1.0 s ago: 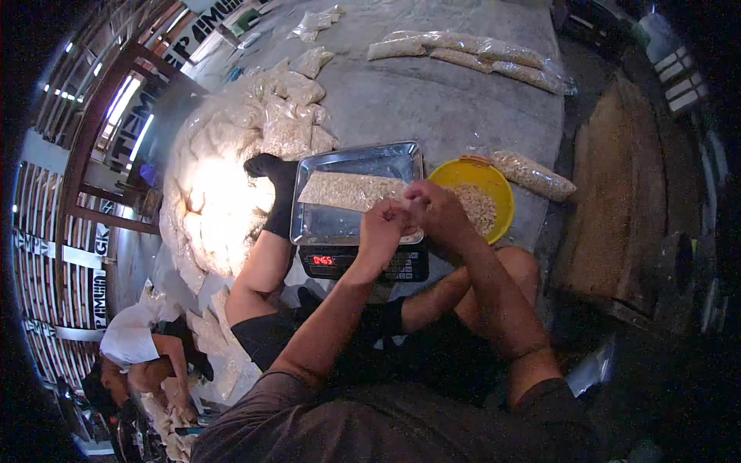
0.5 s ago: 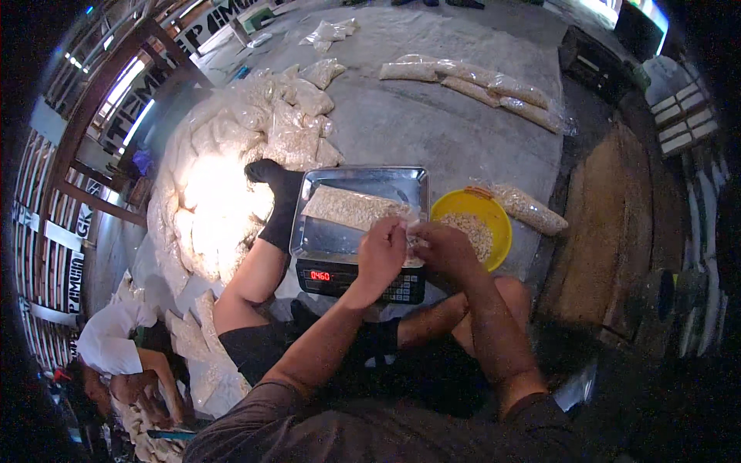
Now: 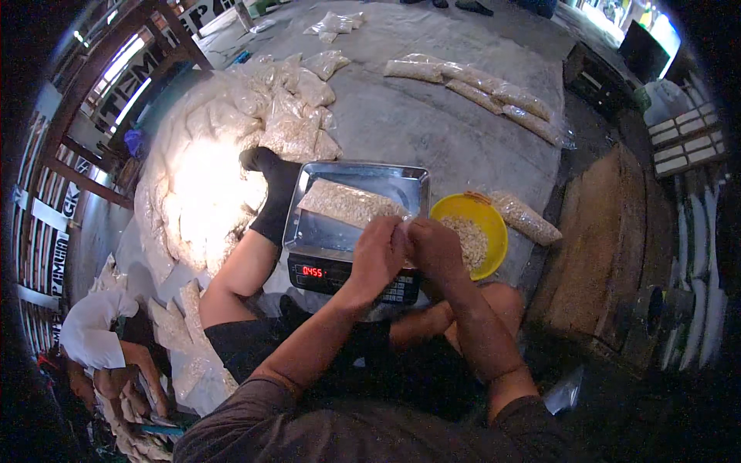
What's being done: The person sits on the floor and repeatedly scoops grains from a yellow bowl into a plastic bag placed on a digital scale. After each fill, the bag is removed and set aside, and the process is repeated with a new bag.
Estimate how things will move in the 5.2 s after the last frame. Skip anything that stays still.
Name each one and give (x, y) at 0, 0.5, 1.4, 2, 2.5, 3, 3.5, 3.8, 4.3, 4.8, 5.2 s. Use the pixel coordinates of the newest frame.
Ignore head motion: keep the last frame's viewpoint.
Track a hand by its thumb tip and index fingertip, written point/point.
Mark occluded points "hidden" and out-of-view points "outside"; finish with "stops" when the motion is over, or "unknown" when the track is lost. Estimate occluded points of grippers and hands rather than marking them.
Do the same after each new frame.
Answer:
clear plastic bag of grains: (351, 205) (351, 209) (353, 208) (359, 202) (359, 204) (359, 204) (354, 199) (347, 202) (184, 400) hidden hidden
left hand: (401, 230)/(401, 223) (409, 234)/(409, 226) (380, 222)/(383, 211) (377, 210)/(382, 200) (399, 332)/(395, 326) (404, 336)/(397, 327) (424, 241)/(426, 228) (320, 210)/(320, 201) (143, 365)/(145, 365) (236, 246)/(225, 234) (289, 181)/(265, 189)
right hand: (410, 239)/(414, 236) (413, 247)/(415, 241) (400, 248)/(415, 242) (420, 240)/(428, 237) (471, 209)/(474, 212) (472, 207)/(476, 207) (462, 215)/(466, 212) (462, 209)/(464, 206) (491, 205)/(489, 209) (465, 163)/(475, 171) (464, 71)/(474, 73)

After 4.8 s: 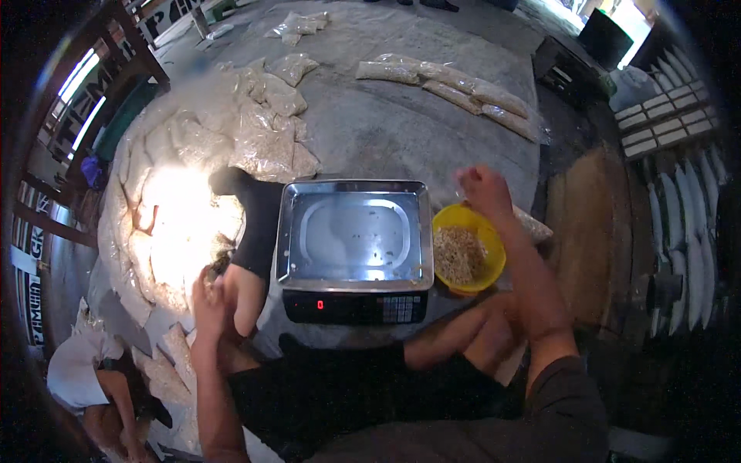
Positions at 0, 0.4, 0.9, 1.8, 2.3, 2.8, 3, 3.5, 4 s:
clear plastic bag of grains: (388, 73) (395, 72) (457, 79) (343, 245) (343, 245) (343, 245) (343, 245) (255, 297) hidden
left hand: (217, 285)/(203, 273) (266, 205)/(239, 216) (271, 199)/(247, 215) (314, 385)/(281, 371) (340, 379)/(312, 365) (467, 352)/(469, 320) (437, 256)/(441, 236) (180, 344)/(188, 332) (179, 407)/(177, 408)
right hand: (458, 174)/(465, 179) (438, 72)/(448, 74) (483, 54)/(474, 39) (474, 205)/(476, 208) (472, 232)/(473, 216) (459, 247)/(462, 227) (462, 242)/(465, 225) (469, 234)/(466, 220) (470, 169)/(466, 169)

